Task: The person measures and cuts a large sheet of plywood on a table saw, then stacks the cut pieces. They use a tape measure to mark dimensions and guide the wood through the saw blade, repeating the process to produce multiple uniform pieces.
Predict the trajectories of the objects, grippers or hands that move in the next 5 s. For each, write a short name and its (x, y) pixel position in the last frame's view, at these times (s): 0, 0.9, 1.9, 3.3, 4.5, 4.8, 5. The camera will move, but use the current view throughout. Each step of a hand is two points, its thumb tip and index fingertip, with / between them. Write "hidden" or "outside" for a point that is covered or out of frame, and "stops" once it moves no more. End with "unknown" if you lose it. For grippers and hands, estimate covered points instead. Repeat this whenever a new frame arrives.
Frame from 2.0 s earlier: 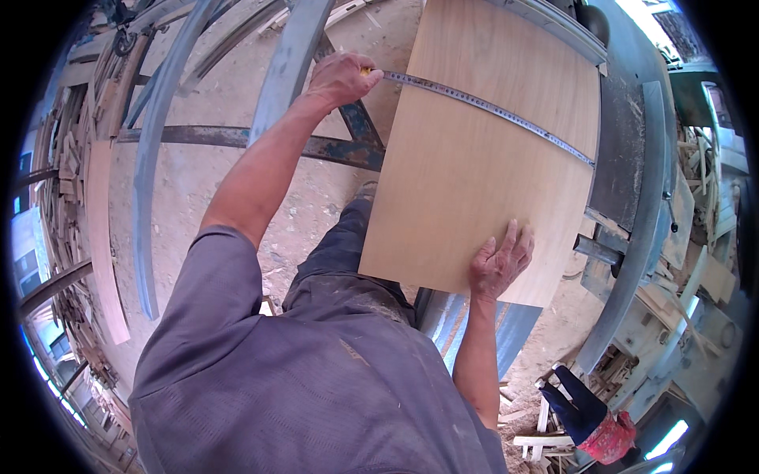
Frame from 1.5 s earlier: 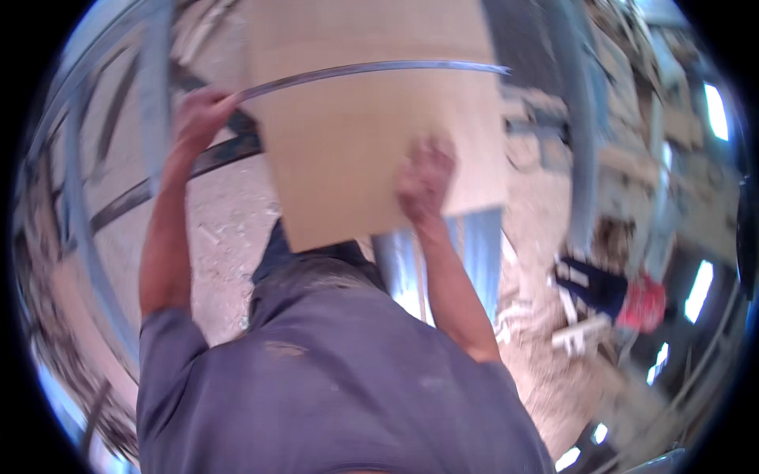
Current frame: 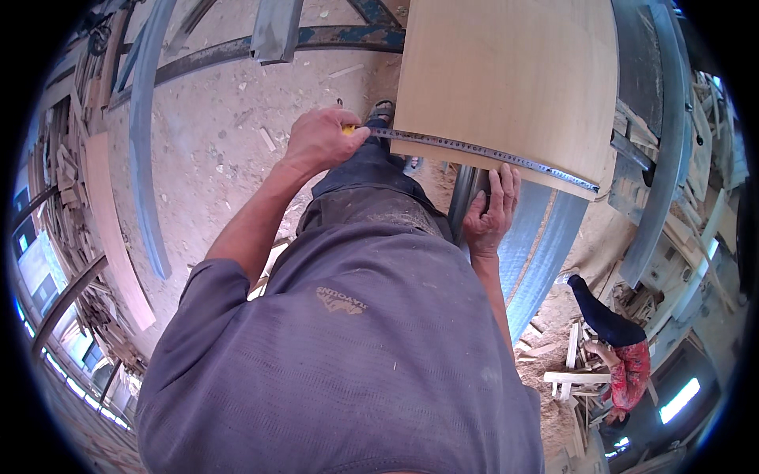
yellow tape measure: (349, 130) (502, 203) (516, 268) stops
large plywood panel: (513, 73) (553, 34) (538, 68) (643, 156) (701, 323) (499, 421) (423, 369)
smaller pinkish plywood panel: hidden hidden outside (584, 234) (657, 228) (482, 340) (415, 308)
left hand: (364, 133)/(355, 128) (515, 219)/(518, 198) outside (448, 76)/(445, 79) (471, 16)/(482, 15) (458, 70)/(448, 76) (439, 123)/(439, 137)

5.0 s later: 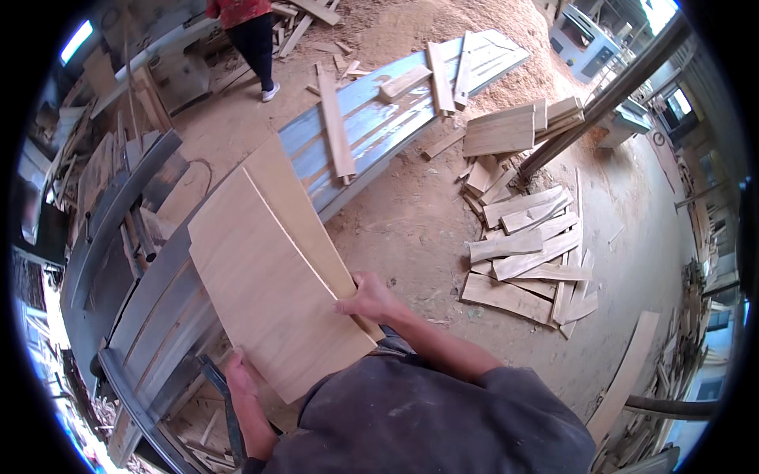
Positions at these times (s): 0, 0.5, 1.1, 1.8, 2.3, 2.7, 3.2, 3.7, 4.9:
large plywood panel: (296, 225) (338, 176) (283, 176) (357, 140) (377, 105) stops
smaller pinkish plywood panel: (273, 284) (294, 236) (254, 252) (315, 188) (323, 169) stops
wide wooden rail with tenons: (334, 121) (334, 121) (336, 112) (433, 75) (432, 82) (433, 80) (431, 78) (443, 90) (354, 127)
narrow grooved wooden rail: (440, 78) (440, 78) (440, 78) (440, 78) (440, 78) (440, 76) (436, 76) (450, 91) (366, 110)
long wooden rail with mortises: (464, 71) (464, 71) (464, 71) (464, 71) (468, 74) (453, 72) (448, 75) (461, 89) (337, 139)
left hand: (234, 345)/(244, 333) (257, 302)/(263, 295) (233, 282)/(232, 289) (292, 217)/(277, 219) (431, 102)/(413, 107) (436, 100)/(434, 113) (458, 103)/(439, 110) (474, 120)/(445, 117) (381, 171)/(351, 164)
right hand: (334, 306)/(338, 292) (373, 241)/(371, 228) (337, 158)/(354, 126) (440, 93)/(449, 81) (468, 99)/(466, 100) (467, 111)/(459, 110) (461, 109)/(455, 105) (477, 135)/(464, 135) (405, 159)/(409, 130)

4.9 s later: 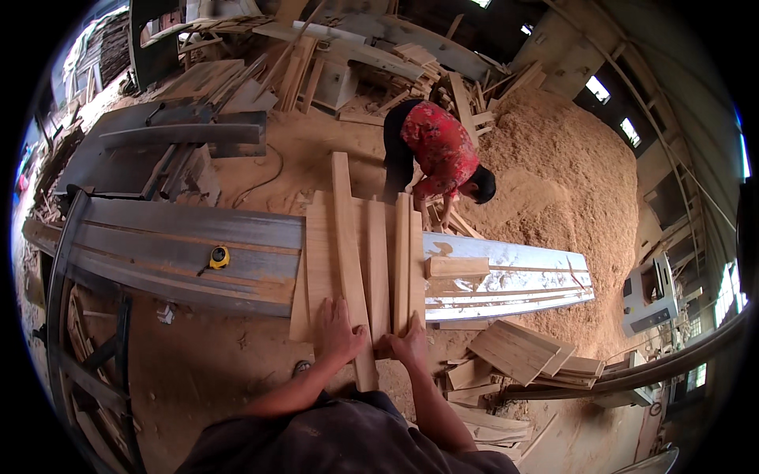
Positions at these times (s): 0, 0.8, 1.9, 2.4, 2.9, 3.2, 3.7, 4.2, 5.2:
yellow tape measure: (219, 256) (219, 256) (274, 289) (279, 317) (313, 174) (368, 205) (335, 194) (324, 191) (274, 179)
large plywood panel: (409, 261) (391, 271) (396, 276) (390, 290) (399, 283) (398, 273) (378, 270) (381, 273) (334, 222)
smaller pinkish plywood panel: (326, 267) (310, 289) (317, 294) (326, 322) (330, 311) (334, 301) (306, 300) (308, 292) (298, 288)
wide wooden rail with tenons: (377, 270) (358, 280) (364, 288) (368, 305) (373, 310) (376, 291) (346, 290) (343, 278) (329, 252)
narrow grooved wooden rail: (402, 263) (368, 277) (374, 294) (381, 302) (391, 305) (392, 296) (361, 287) (365, 285) (344, 247)
long wooden rail with mortises: (351, 270) (339, 275) (343, 282) (349, 306) (348, 301) (357, 294) (327, 296) (327, 293) (310, 266)
left hand: (359, 328)/(342, 300) (251, 294)/(232, 278) (280, 289)/(270, 277) (287, 320)/(277, 310) (320, 187)/(316, 168) (366, 214)/(375, 210) (334, 199)/(344, 200) (323, 197)/(329, 197) (279, 188)/(276, 173)
right hand: (388, 335)/(417, 312) (413, 310)/(417, 313) (403, 323)/(398, 328) (445, 340)/(439, 341) (384, 423)/(371, 405) (381, 403)/(376, 398) (334, 373)/(336, 379) (346, 352)/(344, 354) (383, 357)/(382, 356)

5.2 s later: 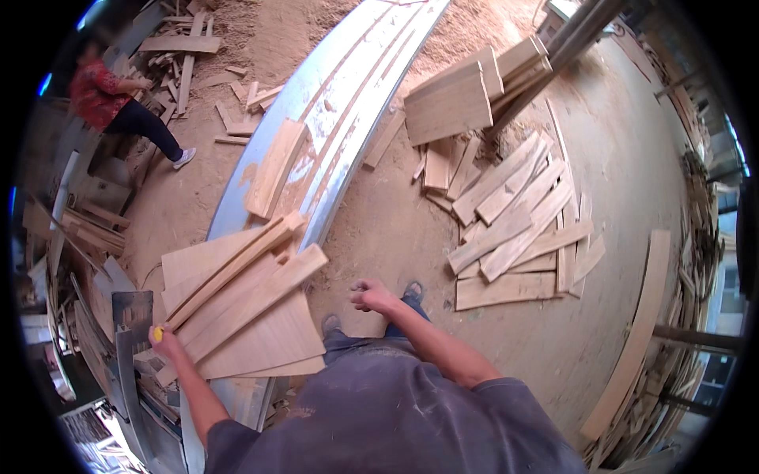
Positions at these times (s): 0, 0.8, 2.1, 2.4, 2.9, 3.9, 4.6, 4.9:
yellow tape measure: (158, 335) (208, 331) hidden hidden (512, 407) (171, 368) (184, 320) (171, 327)
large plywood panel: (208, 270) (211, 261) (211, 261) (211, 261) (211, 261) (204, 268) (218, 281) (244, 276)
smaller pinkish plywood panel: (261, 332) (260, 339) (260, 339) (260, 339) (260, 339) (257, 341) (249, 365) (280, 370)
wide wooden rail with tenons: (234, 288) (235, 296) (235, 296) (235, 296) (235, 296) (232, 301) (239, 325) (258, 329)
narrow grooved wooden rail: (231, 270) (230, 275) (230, 275) (230, 275) (230, 275) (226, 279) (234, 309) (262, 303)
long wooden rail with mortises: (243, 310) (237, 320) (237, 320) (237, 320) (237, 320) (242, 320) (234, 350) (261, 347)
red pencil: (412, 2) (412, 2) (392, 21) (373, 86) (328, 302) (336, 287) (365, 317) (351, 337)
left hand: (167, 327)/(155, 326) (213, 321)/(196, 321) (514, 304)/(485, 302) (518, 362)/(499, 353) (507, 402)/(499, 389) (175, 366)/(164, 356) (180, 318)/(185, 301) (171, 323)/(171, 306)
right hand: (348, 298)/(349, 292) (415, 75)/(419, 71) (398, 33)/(400, 31) (358, 162)/(361, 164) (316, 299)/(316, 311) (334, 290)/(337, 300) (356, 322)/(361, 320) (348, 340)/(344, 347)

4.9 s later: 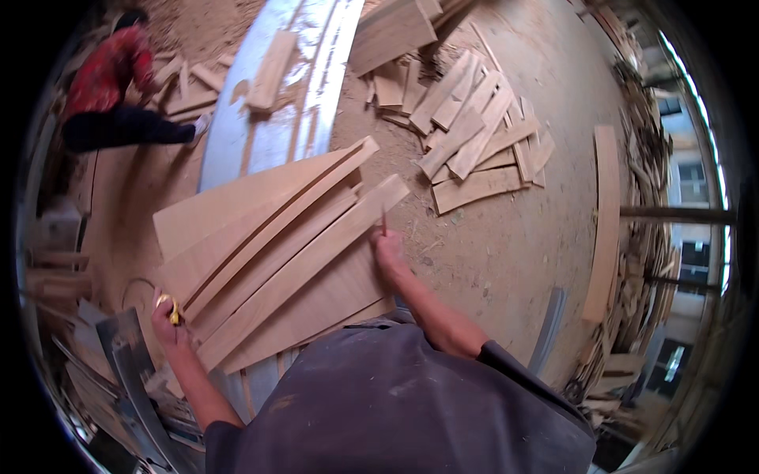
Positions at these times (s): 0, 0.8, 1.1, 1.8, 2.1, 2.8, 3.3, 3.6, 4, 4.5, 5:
yellow tape measure: (170, 309) (274, 220) (408, 150) hidden hidden (607, 107) (604, 87) (599, 64) (589, 36) (578, 14) outside
large plywood panel: (243, 207) (383, 144) (471, 130) (601, 173) (600, 151) (620, 124) (608, 85) (604, 63) (594, 35) (575, 10) outside
smaller pinkish plywood panel: (314, 296) (450, 272) (511, 242) (594, 217) (601, 204) (629, 154) (625, 117) (621, 92) (611, 60) (594, 32) (586, 9)
wide wooden rail with tenons: (275, 258) (421, 207) (491, 188) (597, 194) (599, 176) (625, 141) (617, 103) (614, 81) (604, 51) (586, 23) (580, 2)
narrow grooved wooden rail: (275, 223) (434, 174) (501, 167) (600, 194) (603, 173) (628, 138) (617, 97) (614, 76) (604, 47) (585, 19) outside
long wooden rail with mortises: (285, 278) (432, 232) (496, 208) (596, 207) (600, 186) (625, 147) (619, 110) (615, 87) (606, 56) (589, 29) (580, 4)
red pencil: (384, 222) (508, 226) (538, 220) (592, 233) (601, 214) (626, 176) (618, 117) (616, 98) (608, 66) (596, 36) (584, 14)
left hand: (169, 302)/(161, 285) (297, 203)/(273, 175) (421, 139)/(413, 127) (583, 131)/(578, 130) (581, 117)/(575, 116) (611, 113)/(603, 104) (608, 92)/(599, 83) (603, 69)/(595, 61) (593, 41)/(585, 34) (581, 18)/(575, 13) outside
right hand: (376, 234)/(373, 244) (508, 239)/(497, 240) (538, 228)/(529, 230) (592, 233)/(583, 233) (602, 220)/(596, 224) (624, 172)/(623, 176) (618, 117)/(616, 121) (615, 98)/(616, 101) (606, 67)/(607, 68) (587, 38)/(584, 38) (582, 14)/(580, 15)

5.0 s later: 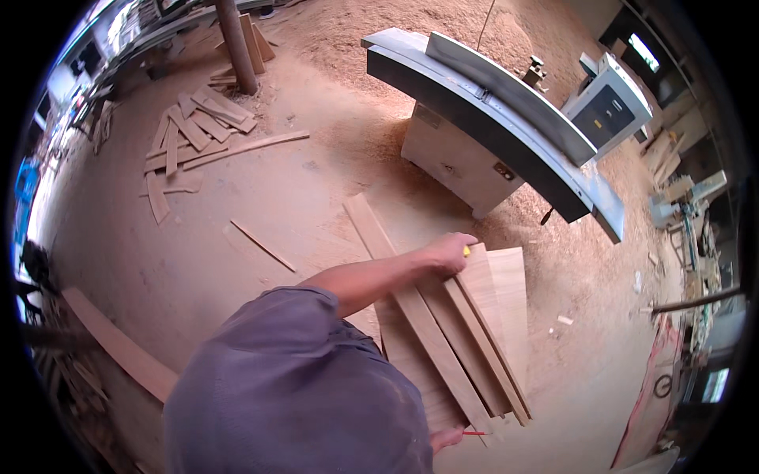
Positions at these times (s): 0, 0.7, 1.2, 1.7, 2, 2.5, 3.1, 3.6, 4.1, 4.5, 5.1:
yellow tape measure: (466, 251) (558, 243) (619, 240) (640, 235) (650, 227) (653, 209) (657, 189) (657, 165) (654, 150) (654, 141) (654, 138)
large plywood panel: (508, 308) (583, 259) (630, 254) (646, 240) (653, 240) (657, 220) (663, 205) (661, 175) (658, 160) (659, 151) (659, 146)
smaller pinkish plywood panel: (415, 355) (551, 327) (607, 304) (633, 285) (640, 274) (658, 252) (663, 223) (664, 193) (662, 175) (662, 166) (662, 159)
wide wooden rail with tenons: (465, 344) (568, 298) (620, 285) (641, 269) (648, 262) (656, 238) (662, 216) (662, 187) (660, 170) (660, 160) (660, 155)
narrow grooved wooden rail: (486, 341) (584, 289) (629, 277) (647, 262) (654, 259) (658, 234) (664, 216) (663, 184) (660, 169) (660, 158) (661, 154)
long wooden rail with mortises: (417, 314) (541, 303) (605, 288) (630, 273) (639, 262) (656, 244) (662, 218) (663, 190) (660, 171) (660, 162) (661, 156)
red pencil: (476, 433) (594, 350) (633, 323) (651, 299) (656, 299) (661, 263) (668, 243) (669, 207) (667, 190) (665, 176) (666, 169)
left hand: (456, 263)/(473, 246) (561, 250)/(559, 234) (621, 248)/(619, 233) (641, 240)/(638, 228) (653, 233)/(650, 223) (655, 214)/(651, 206) (658, 193)/(656, 187) (659, 169)/(655, 163) (656, 153)/(653, 149) (656, 144)/(653, 141) (655, 140)/(652, 137)
right hand: (463, 419)/(458, 416) (584, 349)/(577, 350) (626, 326)/(620, 326) (647, 297)/(641, 297) (652, 295)/(647, 295) (660, 262)/(657, 265) (667, 240)/(665, 243) (668, 206)/(666, 207) (665, 188)/(664, 190) (665, 175)/(664, 176) (666, 168)/(665, 170)

